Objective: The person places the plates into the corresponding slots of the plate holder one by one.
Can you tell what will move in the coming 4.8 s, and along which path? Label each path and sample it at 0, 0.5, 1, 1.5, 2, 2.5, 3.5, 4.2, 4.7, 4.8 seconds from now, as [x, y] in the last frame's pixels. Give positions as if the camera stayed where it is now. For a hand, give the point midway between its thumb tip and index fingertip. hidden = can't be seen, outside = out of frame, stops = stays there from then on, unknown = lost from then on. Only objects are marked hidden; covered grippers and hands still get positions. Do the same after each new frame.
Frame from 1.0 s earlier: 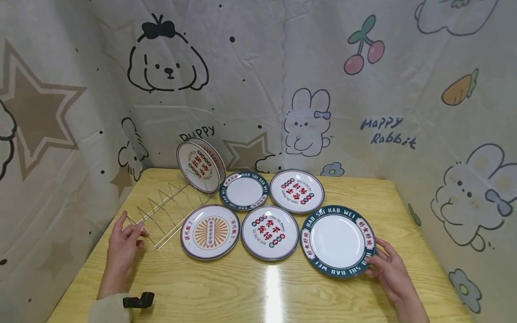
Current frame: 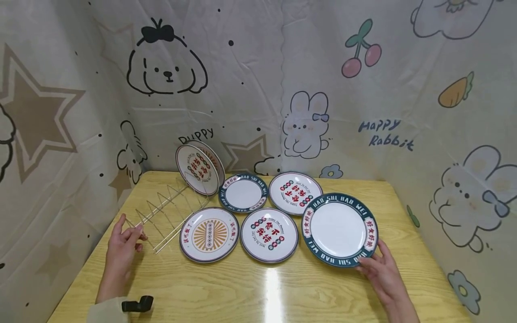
green-rimmed white plate: [340, 230] [327, 224] [308, 221] [288, 207] [261, 198] [237, 196] [214, 190] [207, 186] [203, 185] [203, 185]
right hand: [360, 242] [348, 235] [330, 231] [308, 216] [279, 207] [252, 208] [228, 202] [223, 196] stops

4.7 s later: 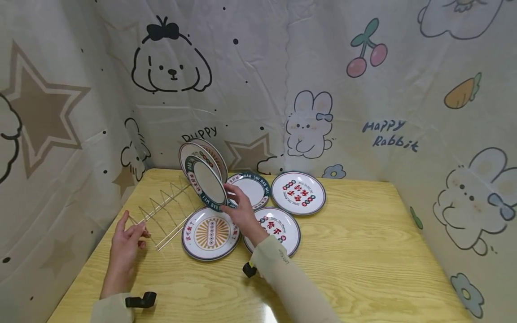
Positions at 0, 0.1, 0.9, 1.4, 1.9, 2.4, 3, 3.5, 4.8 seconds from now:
green-rimmed white plate: [206, 183] [206, 183] [202, 178] [200, 177] [198, 177] [197, 176] [194, 175] stops
right hand: [222, 194] [222, 194] [221, 190] [219, 188] [217, 187] [217, 187] [213, 188] [211, 188] [235, 190]

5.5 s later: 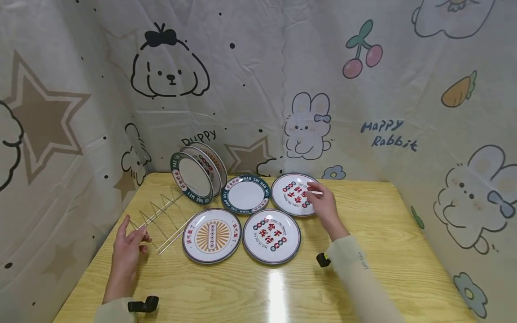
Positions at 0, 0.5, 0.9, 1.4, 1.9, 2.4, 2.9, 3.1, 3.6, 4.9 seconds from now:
white plate with red characters: [297, 195] [297, 195] [297, 195] [299, 195] [302, 196] [305, 197] [309, 199] [309, 197] [310, 196] [283, 192]
right hand: [306, 186] [335, 191] [330, 197] [322, 199] [324, 203] [327, 202] [330, 203] [330, 203] [331, 203] [304, 198]

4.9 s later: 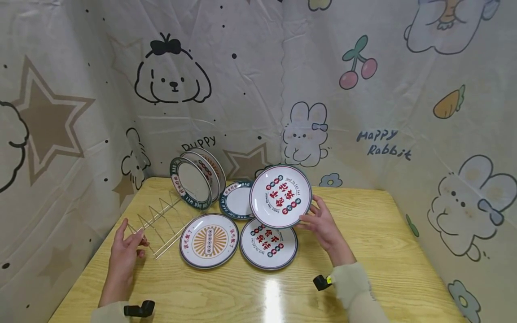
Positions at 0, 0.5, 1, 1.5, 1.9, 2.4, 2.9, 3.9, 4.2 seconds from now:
white plate with red characters: [280, 196] [268, 202] [260, 203] [243, 208] [228, 210] [214, 203] [202, 198] [195, 198] [193, 196]
right hand: [302, 203] [288, 208] [277, 212] [261, 218] [246, 220] [230, 213] [219, 208] [213, 210] [210, 208]

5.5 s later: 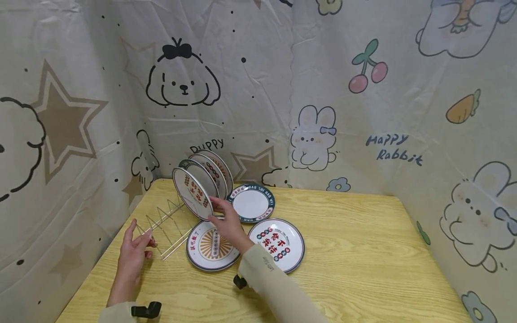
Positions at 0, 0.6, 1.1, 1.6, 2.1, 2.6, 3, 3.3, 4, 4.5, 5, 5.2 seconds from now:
right hand: [210, 205] [206, 204] [206, 204] [211, 205] [220, 205] [252, 208] [286, 213] [305, 222] [299, 234] [300, 237] stops

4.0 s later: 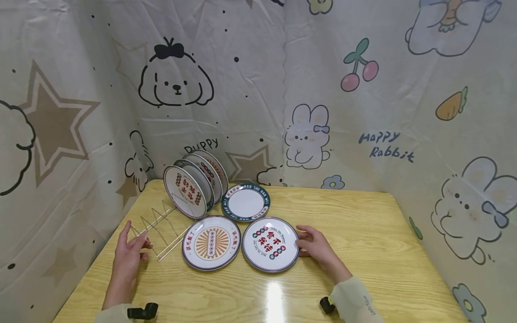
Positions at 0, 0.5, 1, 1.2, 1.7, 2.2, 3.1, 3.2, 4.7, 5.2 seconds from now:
white plate with red characters: [271, 244] [271, 245] [276, 245] [276, 244] [276, 237] [269, 231] [230, 235] [226, 233] [192, 210] [190, 210]
right hand: [295, 233] [296, 235] [299, 236] [299, 235] [298, 233] [290, 230] [247, 239] [243, 238] [208, 222] [205, 221]

